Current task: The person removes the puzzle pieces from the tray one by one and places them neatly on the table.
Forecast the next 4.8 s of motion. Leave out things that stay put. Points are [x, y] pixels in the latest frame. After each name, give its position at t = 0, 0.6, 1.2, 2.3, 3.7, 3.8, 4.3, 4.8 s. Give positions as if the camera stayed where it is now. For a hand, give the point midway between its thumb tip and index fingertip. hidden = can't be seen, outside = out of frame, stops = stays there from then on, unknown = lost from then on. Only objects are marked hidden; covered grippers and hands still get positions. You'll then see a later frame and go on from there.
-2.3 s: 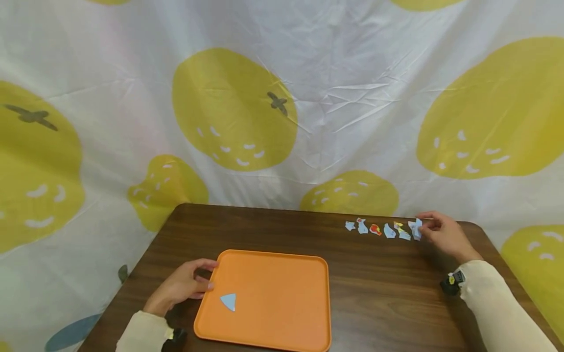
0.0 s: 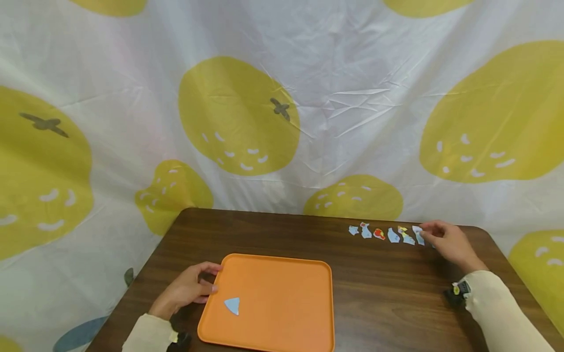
right hand: [415, 226] [397, 228] [371, 229] [311, 246] [247, 279] [243, 283] [238, 293] [236, 299]

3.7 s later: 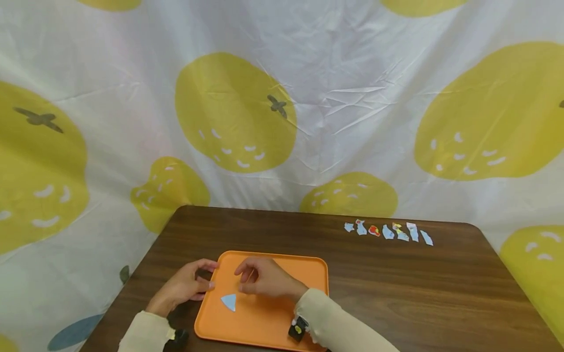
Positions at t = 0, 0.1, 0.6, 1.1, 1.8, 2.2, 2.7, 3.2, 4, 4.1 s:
triangular light blue puzzle piece: [230, 301] [230, 301] [230, 301] [229, 300] [237, 294] [234, 294] [242, 286] [261, 275] [311, 250] [317, 248]
right hand: [244, 276] [240, 280] [235, 289] [233, 295] [238, 290] [238, 289] [244, 280] [261, 269] [310, 244] [314, 243]

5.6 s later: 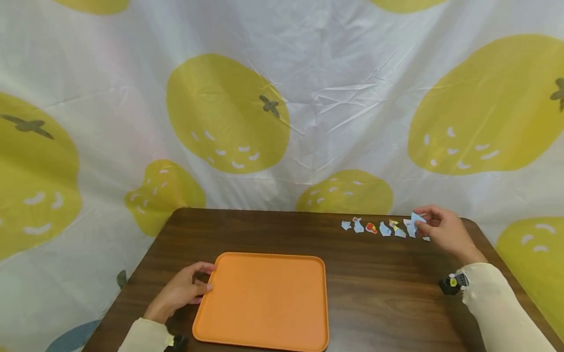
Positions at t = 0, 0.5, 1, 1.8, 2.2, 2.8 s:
triangular light blue puzzle piece: [417, 220] [436, 224] [441, 230] [437, 233] [437, 234] hidden
right hand: [409, 216] [427, 219] [432, 225] [429, 225] [431, 223] [424, 223]

